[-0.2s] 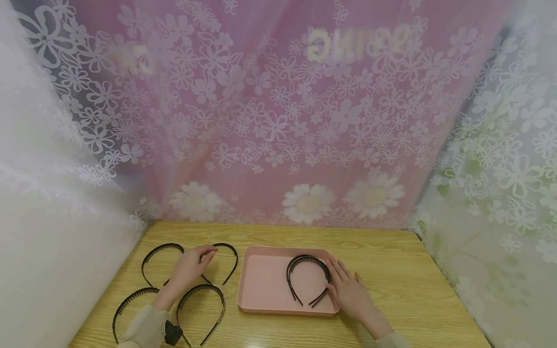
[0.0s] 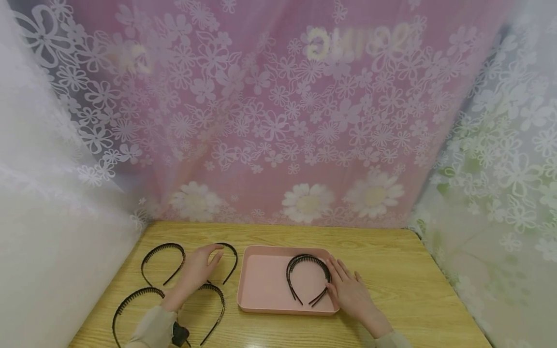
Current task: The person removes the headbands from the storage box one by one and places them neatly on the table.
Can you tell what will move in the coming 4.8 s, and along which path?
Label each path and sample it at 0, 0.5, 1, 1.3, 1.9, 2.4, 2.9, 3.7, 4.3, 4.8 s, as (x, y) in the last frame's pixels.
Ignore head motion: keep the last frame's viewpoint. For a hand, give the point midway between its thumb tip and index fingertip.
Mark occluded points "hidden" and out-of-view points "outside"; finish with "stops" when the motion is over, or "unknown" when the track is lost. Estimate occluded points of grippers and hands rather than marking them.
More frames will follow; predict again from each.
left hand: (231, 249) (249, 253) (260, 263) stops
right hand: (332, 271) (331, 271) (331, 271) (331, 271) (330, 269) (324, 252) (318, 257) stops

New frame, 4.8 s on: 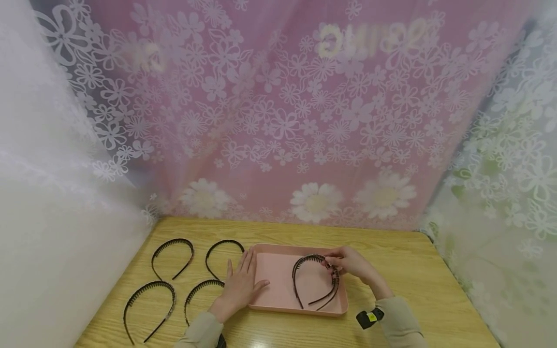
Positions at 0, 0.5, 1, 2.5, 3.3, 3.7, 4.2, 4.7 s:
black toothed headband: (316, 277) (323, 267) (334, 262) (378, 270) (373, 278) (371, 278) stops
right hand: (329, 257) (336, 245) (346, 239) (388, 247) (380, 255) (379, 255) (376, 255) (375, 257)

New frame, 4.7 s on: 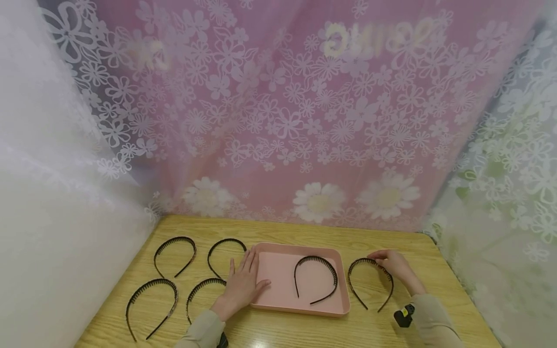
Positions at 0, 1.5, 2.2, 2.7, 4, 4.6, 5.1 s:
right hand: (377, 258) (376, 252) (370, 237) (354, 235) (325, 247) (322, 256) (321, 258)

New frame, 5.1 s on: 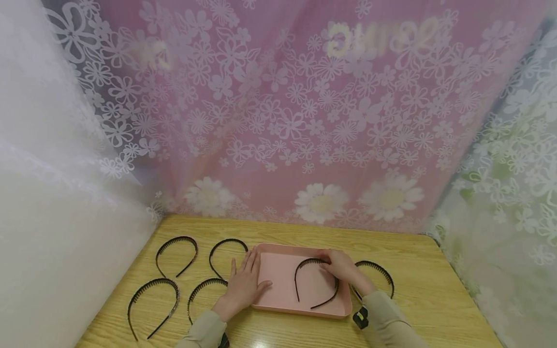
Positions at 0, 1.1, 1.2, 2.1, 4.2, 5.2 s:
black toothed headband: (317, 280) (304, 287) (304, 287) (308, 282) (340, 264) (360, 263)
right hand: (323, 259) (320, 273) (321, 274) (324, 263) (351, 241) (371, 240)

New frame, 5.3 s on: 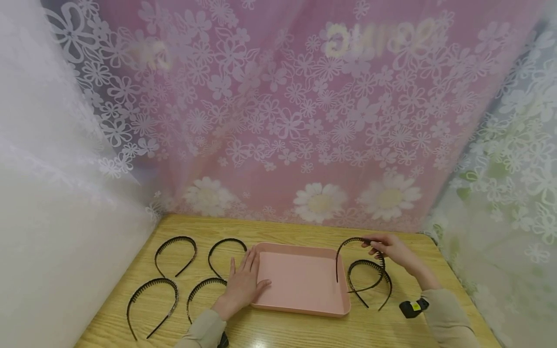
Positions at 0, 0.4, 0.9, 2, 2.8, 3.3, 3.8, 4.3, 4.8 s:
black toothed headband: (360, 262) (368, 262) (378, 263) (395, 272) (410, 278) (417, 282) (422, 286) (426, 291) (423, 288)
right hand: (371, 239) (379, 240) (388, 242) (405, 252) (418, 257) (425, 260) (430, 263) (429, 265) (423, 262)

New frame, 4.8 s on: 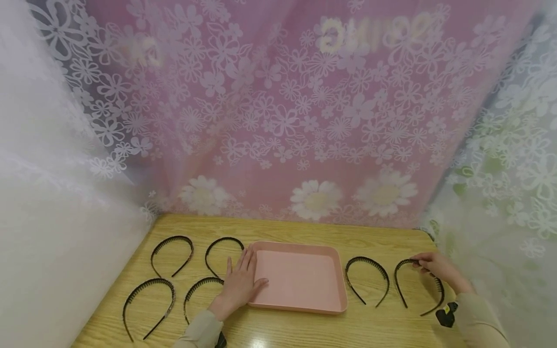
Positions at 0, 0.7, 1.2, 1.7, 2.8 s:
right hand: (419, 258) (414, 260) (413, 260) (413, 258) (389, 251)

